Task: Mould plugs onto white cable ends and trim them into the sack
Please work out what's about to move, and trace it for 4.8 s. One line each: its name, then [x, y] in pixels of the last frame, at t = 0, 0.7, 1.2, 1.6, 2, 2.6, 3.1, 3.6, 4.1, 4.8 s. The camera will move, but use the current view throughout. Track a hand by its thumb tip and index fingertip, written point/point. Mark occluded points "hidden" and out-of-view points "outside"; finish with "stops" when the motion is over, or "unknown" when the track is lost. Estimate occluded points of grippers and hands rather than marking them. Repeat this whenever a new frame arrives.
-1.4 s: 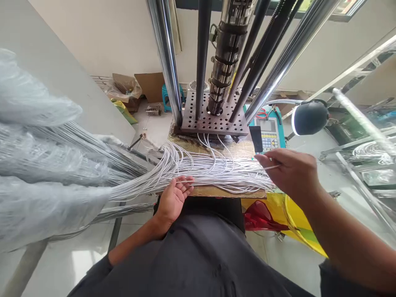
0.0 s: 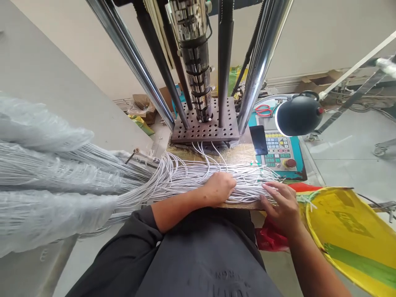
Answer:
bunch of white cables with green connector ends: [238, 183] [236, 186] [245, 176] [276, 172] [271, 182] [268, 201] [267, 209] [242, 204] [205, 201] [216, 201]
left hand: [234, 189]/[230, 191] [230, 191]/[231, 192] [241, 185]/[243, 184] [275, 185]/[260, 186] [267, 190]/[255, 192] [293, 199]/[279, 203] [284, 208]/[274, 210] [255, 195]/[253, 206] [213, 186]/[216, 193] [224, 191]/[229, 191]
right hand: [264, 194]/[263, 185] [229, 157]/[220, 148] [274, 173]/[269, 164] [272, 209]/[268, 196] [314, 185]/[302, 162] [293, 181]/[274, 170] [301, 187]/[281, 180] [256, 168]/[250, 162] [216, 155]/[212, 149] [251, 170]/[244, 166]

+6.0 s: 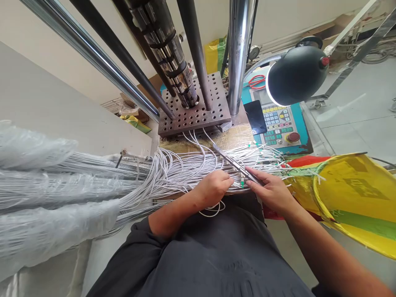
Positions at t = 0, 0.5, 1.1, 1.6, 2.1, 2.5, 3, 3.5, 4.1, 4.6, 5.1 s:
bunch of white cables with green connector ends: [222, 193] [221, 193] [219, 193] [215, 190] [217, 194] [216, 187] stops
left hand: [229, 183]/[231, 189] [230, 183]/[231, 186] [231, 183]/[233, 187] [230, 177]/[230, 179] [232, 181]/[232, 186] [229, 170]/[228, 174] [226, 174]/[228, 178] [223, 171]/[225, 176] [223, 173]/[225, 176] [223, 173]/[224, 177] [225, 170]/[224, 176]
right hand: [247, 181]/[244, 167] [245, 182]/[243, 167] [245, 180]/[244, 166] [244, 178]/[242, 164] [245, 181]/[241, 165] [242, 179]/[240, 163] [242, 178]/[241, 163] [242, 178]/[241, 163] [242, 177]/[242, 163] [242, 178]/[242, 163] [241, 174]/[246, 168]

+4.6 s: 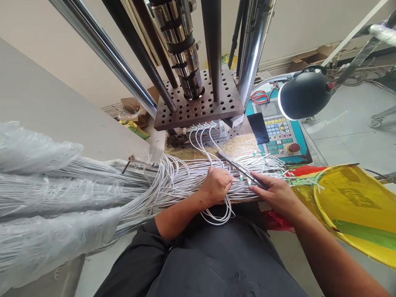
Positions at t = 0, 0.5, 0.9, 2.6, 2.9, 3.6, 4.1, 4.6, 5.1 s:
long metal jig bar: [241, 169] [240, 168] [238, 166] hidden [249, 171] [242, 164] stops
bunch of white cables with green connector ends: [226, 198] [226, 197] [226, 197] hidden [234, 196] [228, 193] [228, 193] [228, 190] [227, 189]
right hand: [251, 186]/[249, 172] [249, 182]/[253, 176] [244, 177]/[257, 183] unknown

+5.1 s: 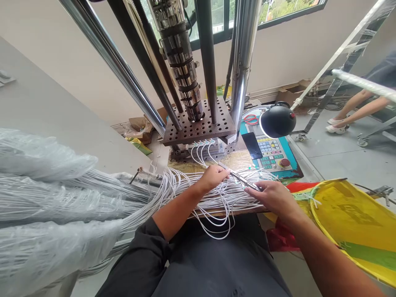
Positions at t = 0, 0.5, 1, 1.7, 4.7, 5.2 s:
long metal jig bar: [239, 177] [240, 177] [240, 177] [243, 177] hidden [205, 152]
bunch of white cables with green connector ends: [225, 200] [225, 202] [224, 202] [226, 197] [229, 195] [228, 190]
bunch of white cables with moulded plugs: [201, 152] [201, 152] [201, 152] [201, 152] hidden [175, 165]
left hand: [231, 171]/[227, 180] [231, 180]/[226, 187] [231, 180]/[226, 186] [225, 165]/[221, 165] unknown
right hand: [245, 188]/[262, 197] [247, 189]/[262, 198] [247, 189]/[261, 197] [248, 186]/[258, 191] [203, 145]/[209, 142] [211, 154]/[217, 154]

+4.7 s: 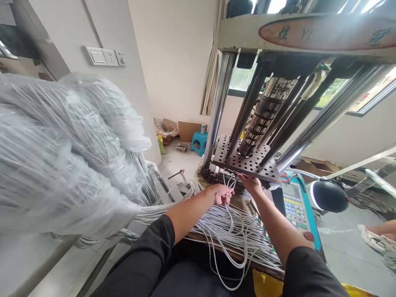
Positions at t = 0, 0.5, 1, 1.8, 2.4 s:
long metal jig bar: hidden [237, 184] [235, 194] [235, 198] [266, 227]
bunch of white cables with green connector ends: [244, 239] [245, 234] [246, 233] [246, 235] [242, 250]
bunch of white cables with moulded plugs: hidden [206, 182] [192, 159] [184, 159] [199, 190]
right hand: [235, 177]/[240, 177] [244, 190]/[246, 192] [242, 198]/[243, 201] [241, 203]/[240, 199] [277, 250]/[274, 236]

